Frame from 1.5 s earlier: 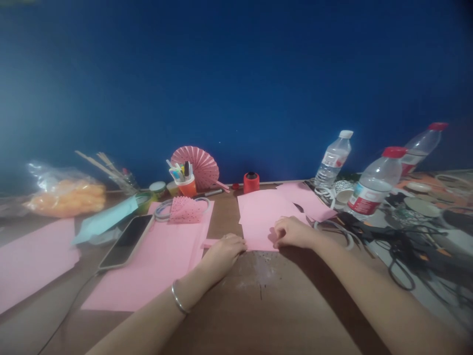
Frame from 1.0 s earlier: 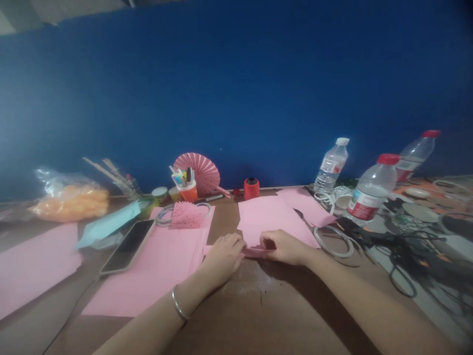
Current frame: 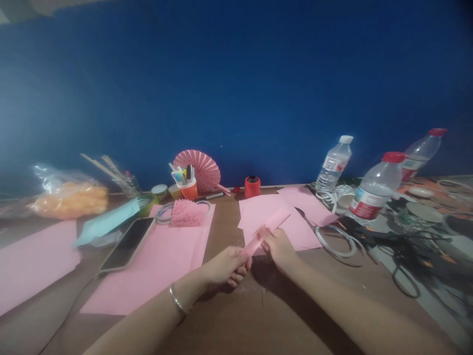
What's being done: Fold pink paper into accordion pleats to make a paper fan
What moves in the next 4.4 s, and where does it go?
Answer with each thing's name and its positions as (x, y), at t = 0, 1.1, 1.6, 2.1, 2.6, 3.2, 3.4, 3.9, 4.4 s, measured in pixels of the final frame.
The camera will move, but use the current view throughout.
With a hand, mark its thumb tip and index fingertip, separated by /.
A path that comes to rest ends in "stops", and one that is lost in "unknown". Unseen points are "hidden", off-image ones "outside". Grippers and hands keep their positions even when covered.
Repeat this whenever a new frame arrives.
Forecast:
creased pink paper sheet: (259, 239) (254, 240) (277, 225) (264, 233) (260, 234) (242, 251) (243, 251) (248, 253) (251, 254)
left hand: (253, 252)/(249, 266) (247, 245)/(246, 263) (239, 245)/(243, 261) (248, 244)/(251, 262) (243, 244)/(242, 260) (236, 250)/(235, 251) (237, 250)/(238, 252) (236, 258)/(239, 260) (244, 256)/(248, 260)
right hand: (259, 228)/(266, 246) (266, 221)/(267, 235) (264, 226)/(271, 240) (255, 233)/(256, 238) (284, 207)/(284, 214) (254, 248)/(251, 253) (256, 247)/(253, 251) (264, 255)/(267, 256) (262, 256)/(264, 261)

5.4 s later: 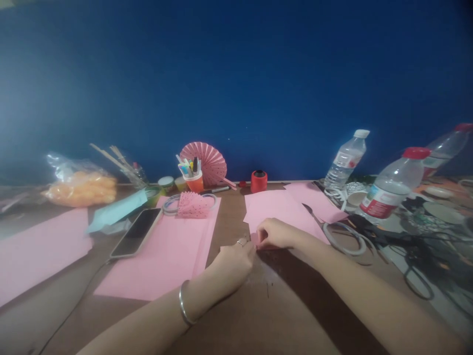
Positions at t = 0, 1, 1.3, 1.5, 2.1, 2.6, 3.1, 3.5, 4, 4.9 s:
creased pink paper sheet: (256, 246) (261, 244) (261, 243) (261, 244) (261, 245) (260, 243) (245, 218) (256, 222) (249, 226) (257, 216)
left hand: (242, 260)/(256, 251) (250, 250)/(249, 253) (247, 244)/(247, 247) (249, 246)/(253, 248) (249, 247)/(250, 250) (252, 245)/(251, 246) (248, 192)/(251, 213) (264, 205)/(264, 219) (256, 198)/(255, 218) (266, 204)/(263, 224)
right hand: (263, 248)/(267, 248) (294, 244)/(296, 243) (278, 246)/(277, 244) (280, 244)/(283, 249) (281, 243)/(275, 242) (277, 240)/(272, 237) (256, 178)/(249, 177) (265, 188)/(257, 183) (262, 190)/(254, 189) (305, 167)/(291, 194)

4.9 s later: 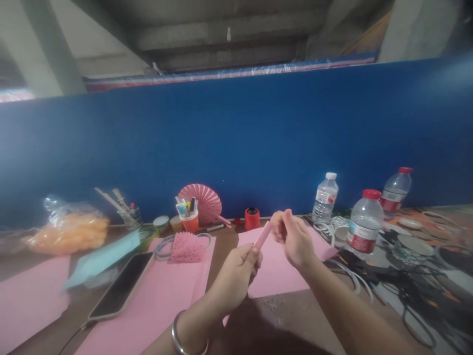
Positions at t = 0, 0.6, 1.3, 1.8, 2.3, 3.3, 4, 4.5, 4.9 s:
creased pink paper sheet: (251, 258) (248, 269) (266, 255) (261, 245) (261, 240) (264, 239) (274, 234) (311, 213) (270, 237)
left hand: (258, 246)/(257, 266) (258, 248)/(256, 267) (267, 261)/(260, 278) (258, 249)/(259, 266) (258, 248)/(255, 265) (259, 248)/(259, 269) (258, 248)/(256, 269) (226, 229)/(227, 241) (253, 248)/(251, 265)
right hand: (285, 212)/(279, 236) (283, 210)/(279, 232) (271, 217)/(279, 235) (256, 230)/(265, 248) (253, 232)/(262, 251) (251, 238)/(260, 259) (254, 236)/(266, 252) (289, 208)/(293, 227) (253, 234)/(262, 254)

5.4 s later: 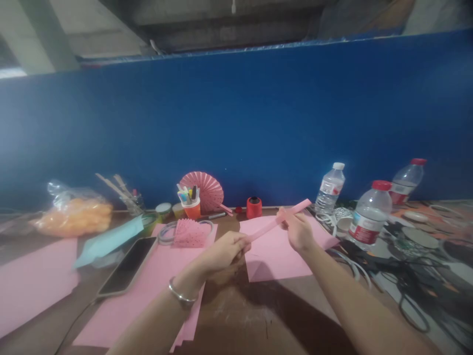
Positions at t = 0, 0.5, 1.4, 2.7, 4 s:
creased pink paper sheet: (265, 230) (253, 221) (259, 222) (250, 232) (245, 236)
left hand: (249, 238)/(240, 253) (242, 232)/(237, 248) (244, 235)/(244, 230) (247, 237)/(245, 242) (238, 234)/(240, 229)
right hand: (281, 207)/(287, 222) (255, 220)/(251, 225) (256, 221)/(254, 226) (251, 238)/(247, 238) (250, 234)/(251, 241)

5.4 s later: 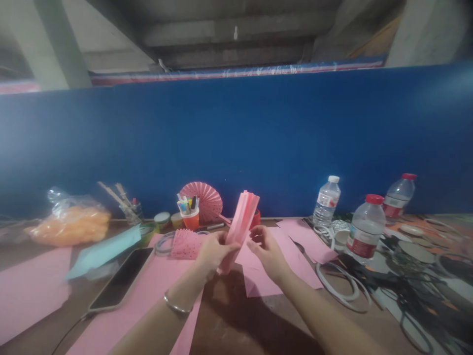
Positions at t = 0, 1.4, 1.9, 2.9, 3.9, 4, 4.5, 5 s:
creased pink paper sheet: (239, 232) (243, 231) (244, 257) (257, 303) (261, 322) (261, 322) (259, 323) (263, 322)
left hand: (241, 246)/(234, 246) (219, 223)/(219, 227) (207, 214)/(203, 206) (243, 278)/(244, 276) (242, 324)/(243, 289) (242, 324)/(241, 291) (236, 330)/(232, 295) (241, 320)/(245, 291)
right hand: (248, 241)/(252, 233) (270, 225)/(268, 225) (266, 230)/(261, 231) (266, 276)/(263, 279) (263, 287)/(249, 279) (262, 288)/(249, 280) (262, 290)/(248, 282) (259, 295)/(245, 287)

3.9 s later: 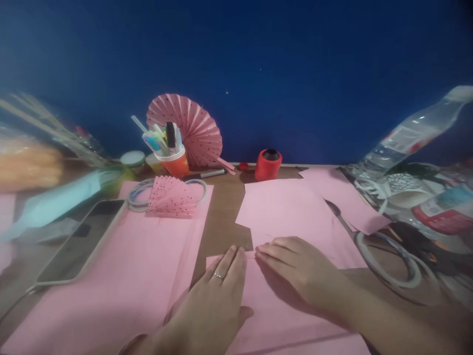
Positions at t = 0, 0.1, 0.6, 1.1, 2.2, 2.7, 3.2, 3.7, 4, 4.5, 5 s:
creased pink paper sheet: (273, 314) (273, 313) (270, 314) (277, 320) (276, 323) (277, 323) (277, 331) (276, 328) (269, 293) (322, 344) hidden
left hand: (243, 303)/(247, 260) (244, 303)/(243, 261) (236, 307)/(231, 266) (244, 305)/(249, 267) (248, 306)/(247, 266) (238, 302)/(230, 260) (235, 301)/(229, 259) (245, 274)/(246, 266) (245, 229)/(251, 227) unknown
right hand: (277, 268)/(257, 255) (276, 267)/(257, 255) (275, 270)/(255, 258) (271, 277)/(250, 265) (274, 273)/(254, 263) (294, 260)/(274, 251) (307, 265)/(301, 251) (276, 260)/(269, 260) (288, 229)/(274, 225) (399, 254)/(362, 269) unknown

